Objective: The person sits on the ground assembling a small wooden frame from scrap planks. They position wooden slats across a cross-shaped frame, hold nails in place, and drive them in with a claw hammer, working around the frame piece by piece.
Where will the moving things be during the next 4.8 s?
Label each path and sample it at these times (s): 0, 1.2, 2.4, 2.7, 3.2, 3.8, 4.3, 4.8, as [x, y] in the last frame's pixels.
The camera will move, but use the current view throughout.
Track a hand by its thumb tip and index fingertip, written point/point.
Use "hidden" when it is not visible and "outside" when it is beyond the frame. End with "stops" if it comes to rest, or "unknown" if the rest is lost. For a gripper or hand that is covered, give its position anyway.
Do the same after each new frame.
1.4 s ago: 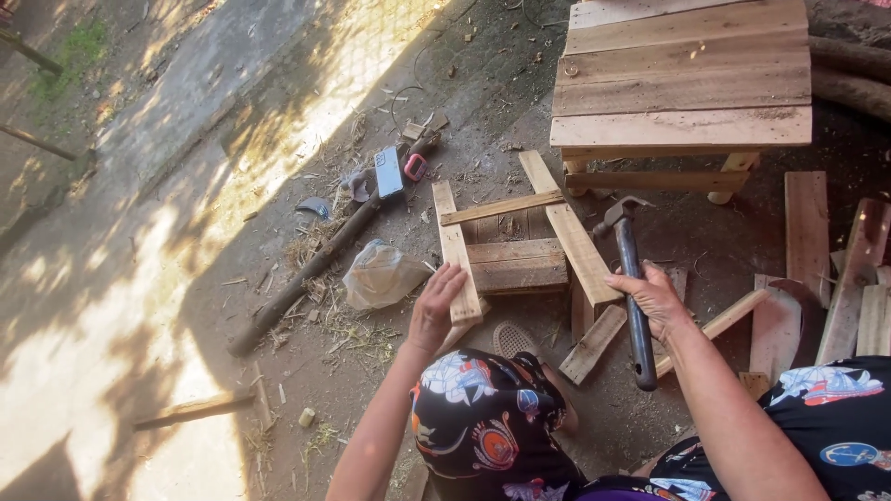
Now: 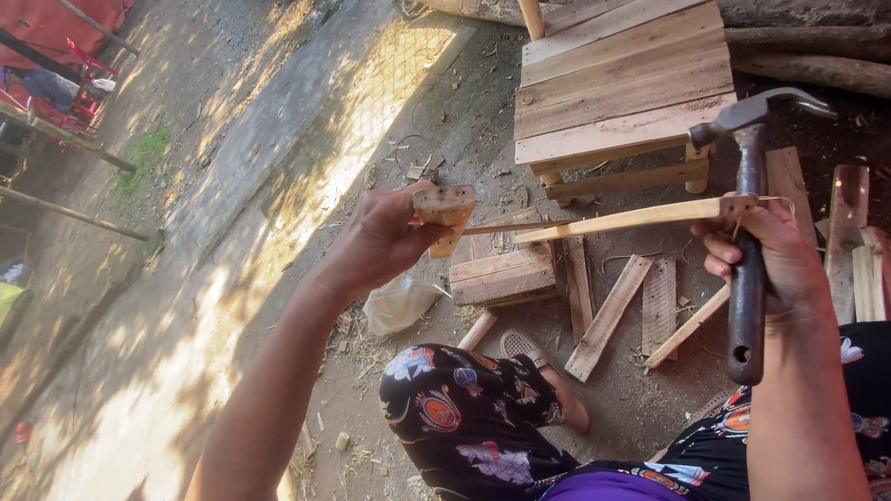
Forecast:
claw hammer with black handle: [750, 223] outside [686, 213] [652, 224] [610, 236] [683, 268] [653, 274] [648, 275]
wooden plank with nailed cross slat: [445, 223] [495, 259] [482, 252] [489, 251] [495, 235] stops
long wooden plank: [633, 218] [743, 256] [602, 217] [617, 238] [621, 225] stops
left hand: [452, 230]/[462, 219] [495, 254]/[502, 230] [450, 181]/[452, 181] [469, 178]/[465, 173] [482, 163]/[473, 158] [591, 229]/[572, 205] [629, 288]/[600, 254] [624, 322]/[601, 309]
right hand: [734, 212]/[728, 207] outside/[875, 206] [674, 209]/[670, 199] [638, 231]/[642, 201] [605, 260]/[603, 218] [662, 277]/[676, 247] [652, 294]/[659, 261] [654, 297]/[655, 263]

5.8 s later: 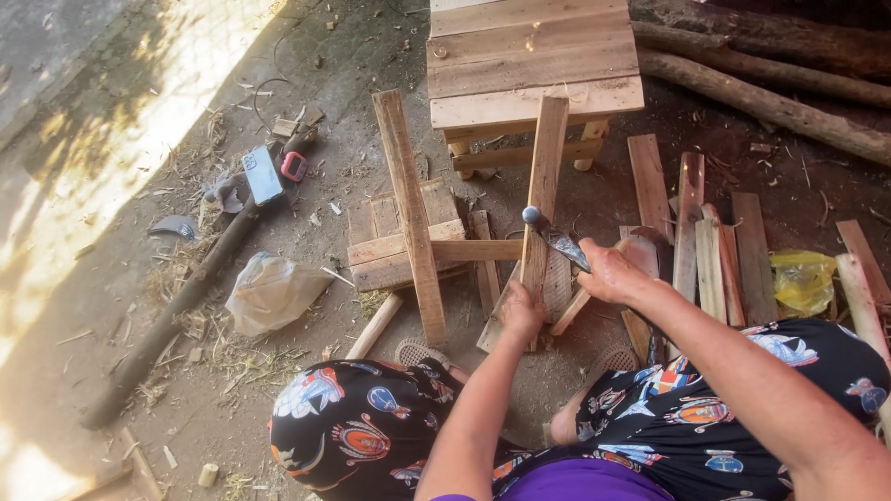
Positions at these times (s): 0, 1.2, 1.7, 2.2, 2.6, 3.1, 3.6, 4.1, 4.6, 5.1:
claw hammer with black handle: [576, 255] [594, 254] [584, 281] [579, 274] [572, 267] [561, 245] [565, 247] [550, 239] [538, 227] [529, 247]
wooden plank with nailed cross slat: [412, 220] [418, 213] [418, 215] [414, 211] [413, 219] [409, 214] [411, 207] [409, 214] [418, 205] [420, 236]
long wooden plank: [542, 209] [547, 204] [547, 207] [548, 200] [548, 195] [546, 189] [551, 185] [545, 186] [550, 175] [547, 177]
left hand: [543, 305]/[522, 291] [549, 303]/[521, 279] [546, 303]/[525, 284] [547, 307]/[525, 285] [548, 287]/[524, 273] [544, 280]/[521, 268] [549, 270]/[519, 259] [549, 260]/[525, 269] [520, 257]/[539, 253] [545, 270]/[524, 264]
right hand: [587, 276]/[586, 262] [579, 267]/[582, 260] [587, 301]/[595, 312] [587, 305]/[590, 298] [575, 295]/[581, 294] [563, 269]/[560, 268] [587, 270]/[566, 258] [557, 268]/[544, 256] [529, 245]/[519, 239] [526, 277]/[517, 272]

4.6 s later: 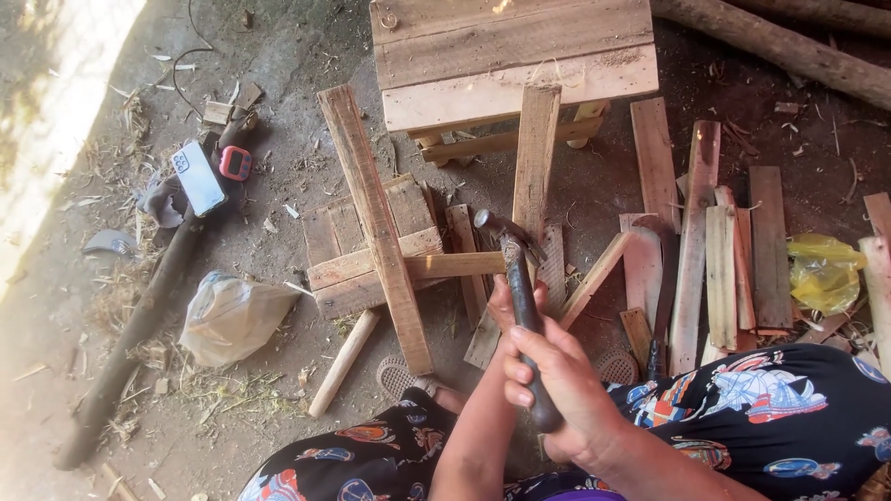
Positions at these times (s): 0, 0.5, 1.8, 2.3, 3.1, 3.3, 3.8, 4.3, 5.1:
claw hammer with black handle: [525, 303] [515, 330] [619, 357] [642, 353] [714, 384] [694, 376] [672, 373] [700, 359] [693, 318]
wooden plank with nailed cross slat: [377, 231] [384, 264] stops
long wooden plank: [532, 188] [529, 185] [604, 278] [582, 285] [632, 308] [626, 307] [613, 307] [614, 310] [637, 297]
left hand: [503, 287]/[524, 280] [531, 292]/[506, 286] [556, 332]/[536, 304] [529, 355]/[526, 318] [572, 325]/[594, 295] [571, 322]/[587, 291] [562, 322]/[576, 288] [570, 327]/[578, 291] [704, 276]/[705, 296]
right hand: [515, 333]/[502, 315] [514, 372]/[502, 359] [643, 407]/[645, 379] [656, 381]/[659, 385] [724, 430]/[724, 433] [710, 424]/[710, 426] [686, 412]/[692, 423] [710, 405]/[718, 393] [700, 344]/[688, 313]

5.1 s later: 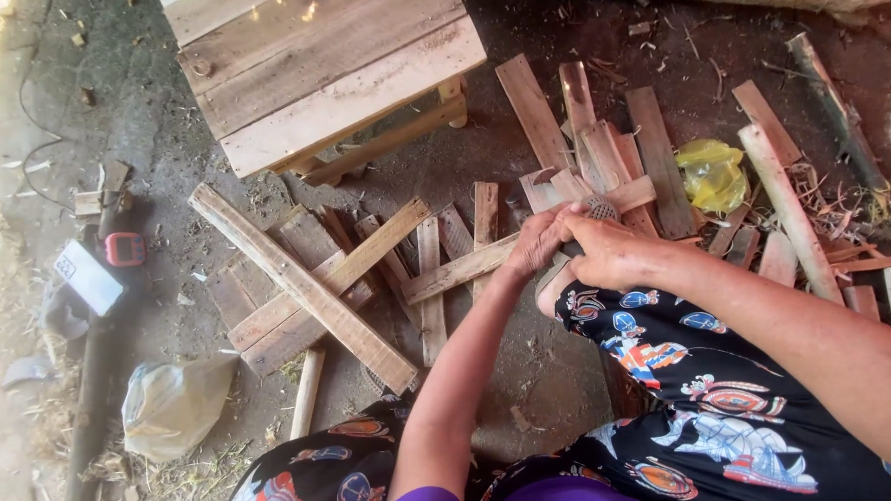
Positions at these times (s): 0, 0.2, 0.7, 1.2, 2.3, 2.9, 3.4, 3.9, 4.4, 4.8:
claw hammer with black handle: [571, 248] [575, 255] [565, 249] [558, 223] [571, 266] [554, 311] [592, 263] [603, 244] [581, 220] [550, 191]
left hand: [575, 202]/[590, 218] [575, 200]/[592, 213] [460, 247]/[455, 240] [459, 255]/[461, 254] [490, 257]/[474, 256] [469, 252]/[462, 255] [468, 254]/[461, 258] [462, 260]/[458, 262] stops
right hand: [579, 272]/[570, 244] [578, 277]/[562, 266] [620, 299]/[591, 267] [610, 251]/[584, 246] [605, 313]/[597, 274] [539, 348]/[542, 341] [629, 303]/[614, 271] [656, 261]/[635, 246] [658, 216]/[646, 228] [615, 190]/[599, 188]

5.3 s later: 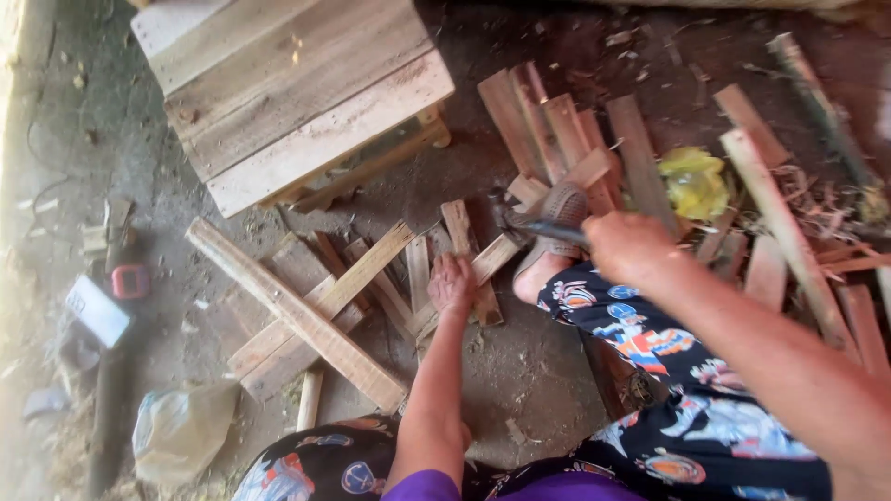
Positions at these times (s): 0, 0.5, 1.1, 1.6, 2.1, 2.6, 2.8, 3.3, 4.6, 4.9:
claw hammer with black handle: [557, 231] [561, 298] [595, 321] [599, 297] [600, 274] [602, 253] [599, 248] [573, 223] [549, 231] [587, 252]
long wooden plank: [510, 244] [510, 268] [538, 285] [530, 285] [527, 291] [527, 293] [528, 293] [535, 293] [535, 284] [520, 287]
left hand: [474, 257]/[463, 256] [510, 286]/[497, 269] [509, 307]/[503, 276] [524, 302]/[514, 279] [517, 305]/[504, 280] [516, 306]/[504, 281] [517, 307]/[504, 282] [519, 307]/[507, 283] [538, 299]/[517, 274] [534, 291]/[533, 278]
right hand: [626, 257]/[619, 242] [640, 347]/[641, 325] [621, 376]/[629, 356] [645, 323]/[642, 311] [662, 297]/[637, 300] [685, 265]/[643, 251] [681, 249]/[639, 236] [635, 207]/[609, 212] [602, 230]/[595, 232] [652, 285]/[636, 267]

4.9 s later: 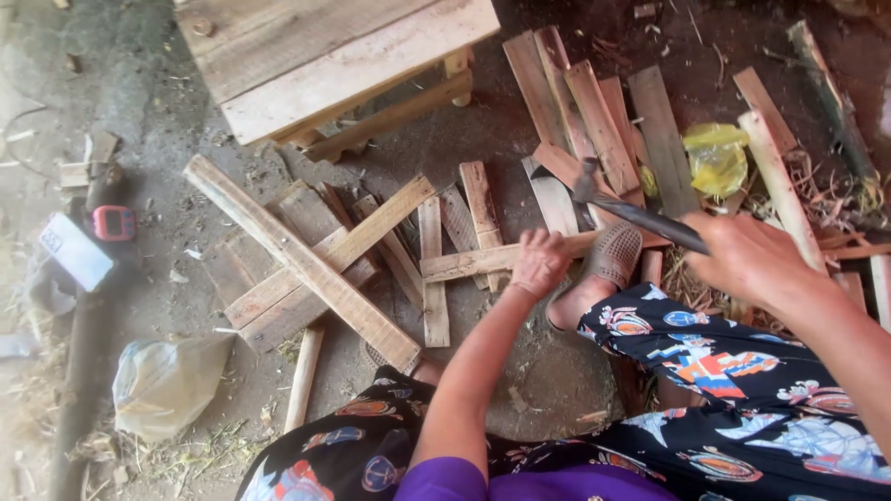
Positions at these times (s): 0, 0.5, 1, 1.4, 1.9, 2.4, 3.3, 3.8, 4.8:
claw hammer with black handle: [643, 218] [742, 247] [735, 259] [681, 255] [585, 291] [580, 291] [574, 288] [559, 254] [549, 239]
small metal nail: hidden hidden [529, 225] [510, 215] [512, 212] [514, 204] [516, 188] stops
short wooden slat: [484, 223] [484, 223] [484, 223] [484, 223] [484, 223] [484, 223] [477, 236] stops
left hand: [564, 257]/[564, 244] [574, 242]/[567, 245] [533, 225]/[535, 219] [507, 217]/[509, 214] [509, 216]/[512, 196] [518, 199]/[525, 177] [508, 196]/[510, 193] stops
right hand: [710, 259]/[692, 240] [798, 297]/[792, 257] [799, 313]/[794, 266] [628, 328]/[634, 291] [566, 298]/[569, 294] [563, 299]/[563, 301] [562, 302]/[560, 295] [548, 267]/[549, 261] [540, 236]/[540, 224]

